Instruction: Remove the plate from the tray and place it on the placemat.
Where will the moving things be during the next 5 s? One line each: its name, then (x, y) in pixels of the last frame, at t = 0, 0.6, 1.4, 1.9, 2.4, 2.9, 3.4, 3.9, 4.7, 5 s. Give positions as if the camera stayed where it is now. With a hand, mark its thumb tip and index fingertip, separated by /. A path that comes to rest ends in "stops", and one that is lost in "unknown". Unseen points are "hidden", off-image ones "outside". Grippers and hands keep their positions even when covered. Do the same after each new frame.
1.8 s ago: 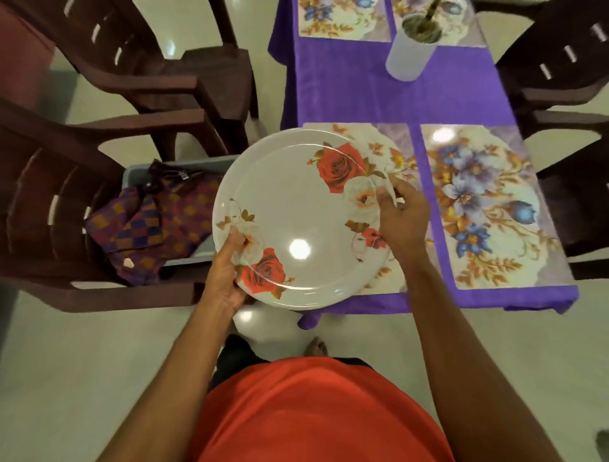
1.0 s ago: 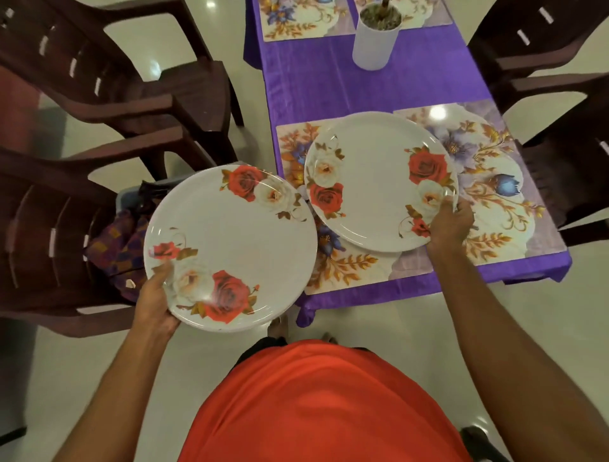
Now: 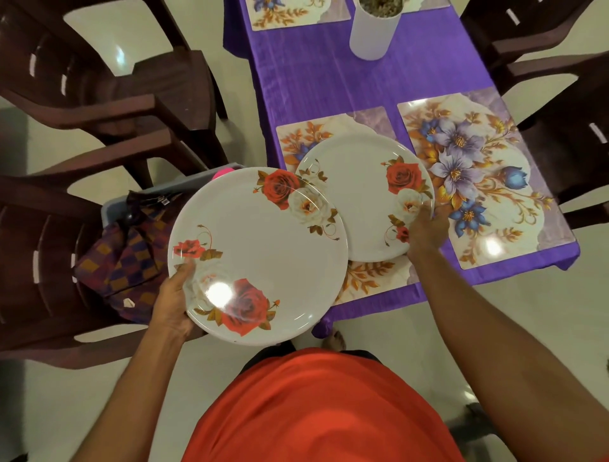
white rose-patterned plate: (365, 197) (362, 195) (363, 191) (362, 189) (366, 186) (370, 182) stops
white rose-patterned plate: (258, 255) (264, 250) (273, 246) (280, 246) (350, 221) (463, 188) (496, 162) (478, 170) (471, 170) (469, 171)
white rose-patterned plate: hidden hidden hidden hidden hidden (449, 261) (405, 222) (400, 243) (405, 231) (377, 234)
left hand: (192, 254)/(210, 255) (200, 252)/(224, 246) (211, 250)/(229, 242) (215, 245)/(230, 240) (292, 212)/(302, 211) (419, 182)/(409, 192) (361, 235)/(393, 233) (364, 260)/(371, 257) (361, 253)/(389, 249) (340, 264)/(362, 255)
right hand: (429, 203)/(426, 204) (428, 205)/(435, 207) (422, 203)/(427, 207) (420, 204)/(429, 205) (426, 199)/(426, 202) (569, 143)/(561, 146) (581, 158)/(569, 160) (559, 163)/(549, 165) (547, 172)/(544, 168) (545, 174)/(542, 170)

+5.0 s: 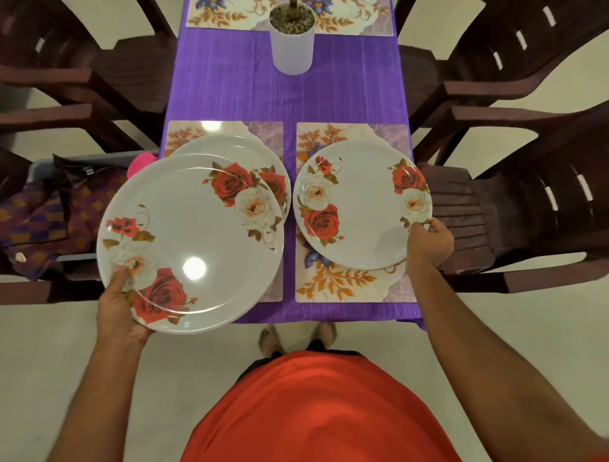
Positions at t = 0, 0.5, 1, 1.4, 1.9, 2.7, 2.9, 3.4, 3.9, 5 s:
white rose-patterned plate: (190, 243) (241, 243) (361, 240) (504, 218) outside outside outside outside outside outside
white rose-patterned plate: hidden hidden hidden (487, 310) (601, 219) outside outside outside outside outside
left hand: (129, 262)/(148, 258) (175, 245)/(202, 252) (311, 214)/(307, 221) (450, 229)/(443, 228) (579, 157)/(553, 164) outside outside (595, 28)/(577, 30) outside outside
right hand: (417, 224)/(419, 220) (416, 220)/(425, 217) (444, 236)/(445, 235) outside/(601, 191) outside outside outside outside outside outside

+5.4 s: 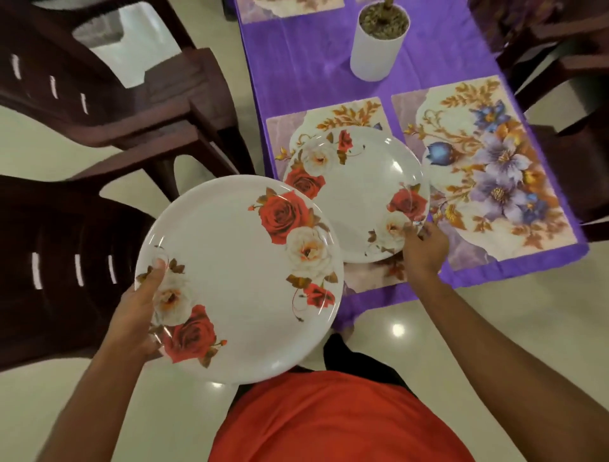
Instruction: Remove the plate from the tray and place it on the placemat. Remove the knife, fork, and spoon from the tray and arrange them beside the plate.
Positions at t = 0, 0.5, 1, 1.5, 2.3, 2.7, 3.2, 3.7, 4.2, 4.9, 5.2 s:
white rose-patterned plate: (357, 193) (353, 190) (359, 192) (366, 183) (304, 212) (304, 212) (304, 212) (304, 212) (304, 212) hidden hidden
white rose-patterned plate: (239, 278) (262, 275) (270, 265) (289, 262) (508, 186) (523, 168) (518, 168) (514, 168) (566, 164) hidden hidden
left hand: (161, 259)/(181, 263) (182, 270)/(196, 280) (200, 255)/(211, 261) (215, 250)/(218, 247) (434, 199)/(427, 191) (451, 199)/(441, 192) (464, 216)/(432, 200) (464, 215)/(441, 201) (604, 162)/(600, 163) outside outside
right hand: (409, 224)/(409, 230) (409, 223)/(411, 223) (406, 231)/(413, 219) (402, 235)/(411, 223) (559, 163)/(549, 175) (563, 145)/(551, 158) (560, 143)/(544, 155) (563, 153)/(553, 162) outside outside outside

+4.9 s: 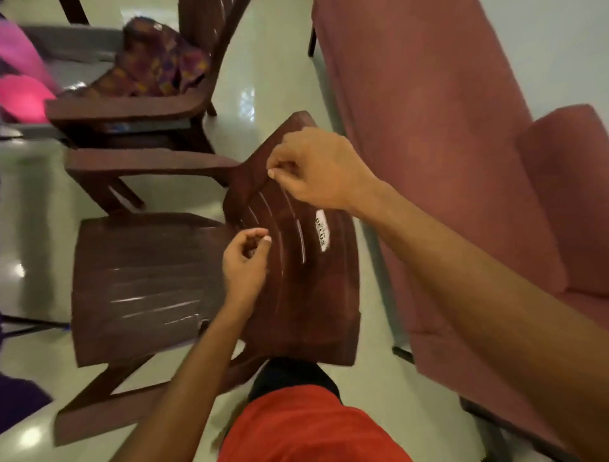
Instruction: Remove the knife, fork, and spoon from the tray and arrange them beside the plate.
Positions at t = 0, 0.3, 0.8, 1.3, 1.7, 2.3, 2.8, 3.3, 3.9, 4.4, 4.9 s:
bunch of steel table knives: hidden hidden hidden (77, 71) (77, 71) (77, 71) (77, 71) (69, 80) (76, 77) (88, 71) (82, 43)
left hand: (266, 239)/(269, 234) (270, 192)/(272, 188) (241, 137)/(240, 130) (171, 76)/(171, 72) (120, 68)/(120, 70) (104, 72)/(98, 74) (112, 91)/(95, 90) (113, 93)/(96, 90) (113, 93)/(96, 90) (111, 91)/(95, 89) (51, 17)/(61, 23)
right hand: (274, 169)/(273, 172) (260, 138)/(257, 142) (250, 62)/(246, 70) outside (136, 43)/(136, 48) (106, 58)/(91, 54) (75, 60)/(54, 51) (82, 67)/(57, 53) (72, 56)/(59, 54) (72, 55)/(49, 49) (72, 15)/(56, 24)

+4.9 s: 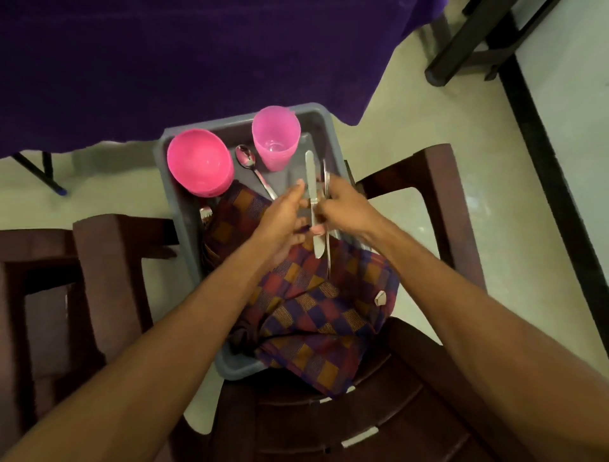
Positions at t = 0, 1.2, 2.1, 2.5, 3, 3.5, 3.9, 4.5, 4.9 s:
bunch of steel table knives: (317, 205) (478, 264) outside outside outside outside outside outside outside
left hand: (304, 184)/(315, 190) (568, 266)/(602, 279) outside outside outside outside outside outside outside
right hand: (320, 209)/(302, 190) (553, 231)/(518, 209) outside outside outside outside outside outside outside

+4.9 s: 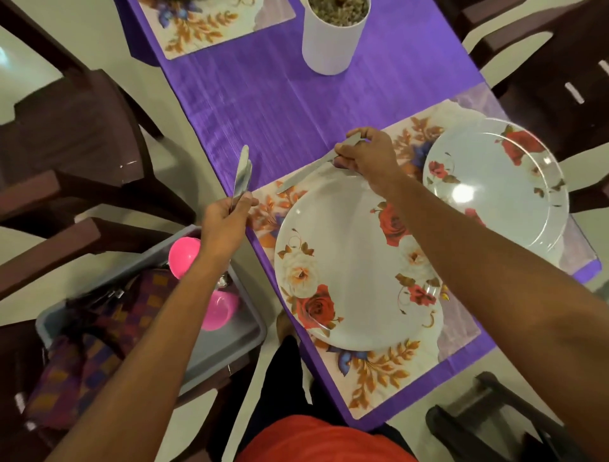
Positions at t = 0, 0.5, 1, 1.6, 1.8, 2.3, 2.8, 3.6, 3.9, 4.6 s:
steel table knife: (320, 164) (312, 176) (309, 178) (320, 174) (315, 175) (301, 181) (278, 186) stops
steel table knife: hidden hidden hidden hidden hidden hidden (314, 194) (530, 160) (504, 155) (434, 99)
bunch of steel table knives: (238, 195) (238, 199) (236, 204) (237, 208) (237, 208) (229, 212) (295, 211) (469, 262) (457, 231) (423, 188)
left hand: (246, 194)/(256, 204) (249, 194)/(258, 202) (248, 202)/(255, 213) (247, 205)/(255, 215) (249, 205)/(256, 214) (236, 207)/(247, 218) (307, 203)/(316, 204) (471, 230)/(484, 233) (470, 204)/(468, 205) (430, 171)/(433, 174)
right hand: (336, 151)/(346, 142) (328, 157)/(342, 158) (322, 165)/(331, 163) (349, 162)/(347, 156) (344, 164)/(340, 156) (332, 172)/(327, 160) (310, 197)/(308, 198) (551, 143)/(568, 104) (511, 131)/(504, 117) (432, 98)/(434, 115)

